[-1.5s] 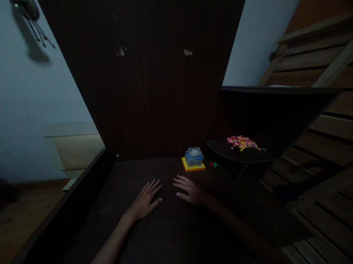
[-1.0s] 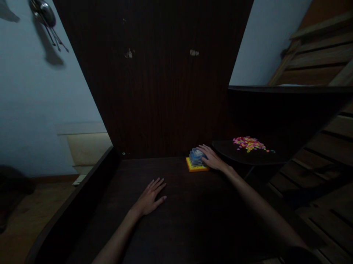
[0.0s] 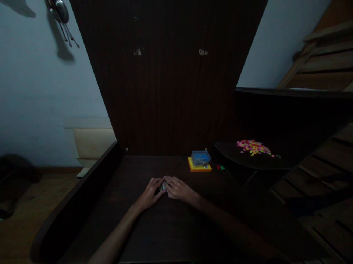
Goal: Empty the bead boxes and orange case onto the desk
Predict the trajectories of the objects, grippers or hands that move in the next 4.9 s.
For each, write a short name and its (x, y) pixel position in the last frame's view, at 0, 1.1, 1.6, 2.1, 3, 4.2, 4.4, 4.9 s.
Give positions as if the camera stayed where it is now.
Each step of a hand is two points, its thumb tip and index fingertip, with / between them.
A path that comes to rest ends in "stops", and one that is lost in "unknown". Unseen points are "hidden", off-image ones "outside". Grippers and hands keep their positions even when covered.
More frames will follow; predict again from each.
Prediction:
small clear plastic box: (164, 186) (155, 176) (148, 173) (123, 160) stops
clear box for blue beads: (201, 155) (201, 155) (201, 155) (200, 157) (182, 179) (176, 188) (174, 188) (171, 189)
bright yellow beads: hidden (154, 184) (149, 181) (144, 178) stops
blue beads: (201, 156) (201, 156) (201, 156) (201, 157) (183, 180) (176, 189) (174, 189) (171, 190)
left hand: (165, 191)/(167, 179) (153, 184)/(152, 170) (136, 183)/(147, 177) (123, 167)/(121, 157) (126, 162)/(122, 161) (155, 179)/(151, 167) (154, 176)/(155, 171) (172, 200)/(171, 176)
right hand: (167, 193)/(162, 185) (163, 166)/(161, 169) (187, 161)/(183, 159) (201, 161)/(197, 151) (184, 187)/(181, 174) (179, 196)/(173, 184) (180, 195)/(173, 184) (176, 197)/(172, 184)

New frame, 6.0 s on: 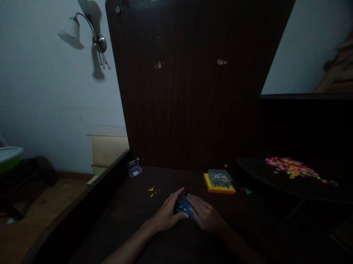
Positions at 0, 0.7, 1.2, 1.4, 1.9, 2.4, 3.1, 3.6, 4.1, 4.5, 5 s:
clear box for blue beads: (184, 206) (187, 202) (149, 170) (148, 172) (155, 175) (154, 180) (156, 165) stops
blue beads: (184, 209) (188, 210) (152, 175) (148, 177) (151, 180) (157, 183) stops
left hand: (188, 218)/(184, 189) (182, 213)/(182, 185) (149, 180)/(144, 163) (145, 182)/(145, 165) (146, 190)/(154, 179) (140, 193)/(151, 188) (156, 174)/(154, 170) (153, 174)/(150, 175) (134, 176)/(137, 177) (132, 177)/(139, 172) (140, 174)/(143, 169)
right hand: (192, 210)/(184, 200) (204, 192)/(199, 190) (199, 199)/(193, 200) (197, 201)/(191, 202) (196, 202)/(190, 205) (195, 202)/(190, 206) (195, 202)/(190, 206) (195, 203)/(191, 209) stops

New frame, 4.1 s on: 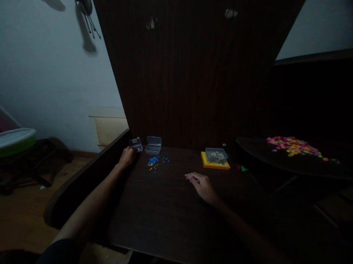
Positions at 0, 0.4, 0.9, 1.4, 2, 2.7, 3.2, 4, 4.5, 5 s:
clear box for pale yellow beads: (216, 155) (216, 155) (216, 155) (216, 155) (216, 155) (215, 152) (185, 184) (176, 188) (176, 187) (179, 185)
blue beads: (155, 161) (155, 161) (155, 161) (158, 161) hidden hidden (147, 166) stops
pale yellow beads: (216, 155) (216, 155) (216, 155) (216, 155) (216, 155) (215, 153) (188, 185) hidden hidden (181, 190)
left hand: (134, 153)/(138, 154) (133, 154)/(140, 150) (140, 152)/(143, 147) (162, 170)/(160, 156) (169, 163)/(172, 161) (157, 166)/(158, 163) (165, 176)/(165, 161) (176, 200)/(179, 181) (176, 196)/(177, 179) (174, 201)/(172, 168)
right hand: (188, 176)/(185, 181) (188, 176)/(185, 180) (188, 176)/(185, 181) (188, 177)/(184, 181) (190, 175)/(186, 178) (211, 158)/(211, 148) (181, 195)/(179, 176) (182, 197)/(178, 183) (182, 196)/(179, 183) (186, 167)/(185, 169)

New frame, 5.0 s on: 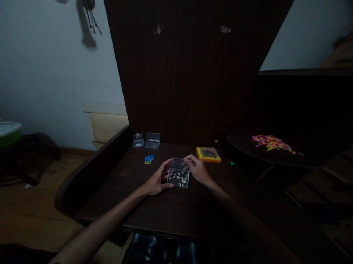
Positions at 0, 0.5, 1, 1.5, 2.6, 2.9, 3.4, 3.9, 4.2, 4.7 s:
clear box for pale yellow beads: (178, 175) (162, 163) (133, 152) (152, 155) (127, 150) stops
clear box for dark red beads: (209, 153) (209, 153) (209, 153) (209, 153) (209, 153) (209, 153) (209, 153) (207, 152) (208, 151) (175, 179)
pale yellow beads: (180, 179) (169, 172) (133, 157) hidden (145, 159) (145, 159) (146, 158) (145, 159) (144, 160) (142, 161)
left hand: (174, 187)/(172, 160) (158, 178)/(156, 156) (131, 162)/(131, 148) (142, 167)/(154, 160) (132, 157)/(124, 156) (132, 157)/(124, 160) (153, 162)/(150, 152) (153, 159)/(154, 157) (150, 154)/(150, 149) (177, 191)/(177, 166)
right hand: (185, 159)/(183, 162) (179, 157)/(176, 157) (184, 163)/(179, 166) (183, 164)/(180, 167) (182, 165)/(180, 168) (182, 165)/(179, 168) (182, 166)/(180, 168) (210, 156)/(206, 146) (209, 156)/(203, 147) (182, 188)/(175, 176)

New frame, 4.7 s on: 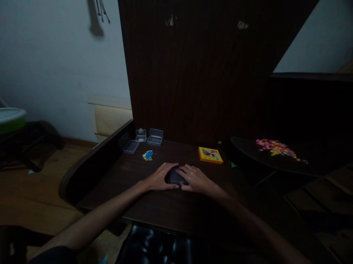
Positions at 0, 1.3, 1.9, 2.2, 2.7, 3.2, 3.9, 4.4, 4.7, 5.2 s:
clear box for dark red beads: (176, 177) (176, 174) (174, 164) (148, 147) (143, 143) (145, 149) (141, 141) (170, 150) (175, 148) (170, 141)
left hand: (178, 188)/(179, 164) (177, 185)/(176, 161) (170, 177)/(169, 156) (149, 159)/(145, 142) (140, 155)/(142, 142) (139, 158)/(148, 150) (138, 152)/(139, 138) (161, 161)/(161, 147) (154, 161)/(151, 150) (157, 155)/(156, 148)
right hand: (182, 185)/(176, 173) (180, 173)/(175, 166) (181, 152)/(180, 154) (183, 151)/(178, 157) (160, 146)/(154, 148) (154, 144)/(149, 147) (157, 148)/(154, 144) (171, 162)/(169, 162) (176, 158)/(174, 158) (172, 151)/(168, 149)

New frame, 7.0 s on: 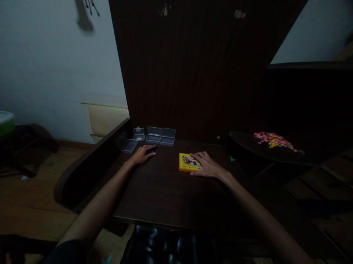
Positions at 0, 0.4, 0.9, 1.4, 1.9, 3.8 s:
orange case: (190, 163) (187, 163) (188, 157) (187, 158) (186, 152) (170, 142)
green beads: hidden (185, 168) (185, 165) (184, 166) (181, 161) (159, 144)
left hand: (156, 154)/(157, 147) (154, 152)/(155, 145) (154, 153)/(156, 144) (155, 152)/(157, 146) (131, 138)/(135, 136) (152, 152)/(152, 145)
right hand: (191, 174)/(189, 155) (188, 163)/(188, 151) (197, 150)/(196, 150) (197, 152)/(196, 151) (197, 147)/(197, 146) (165, 145)/(163, 153)

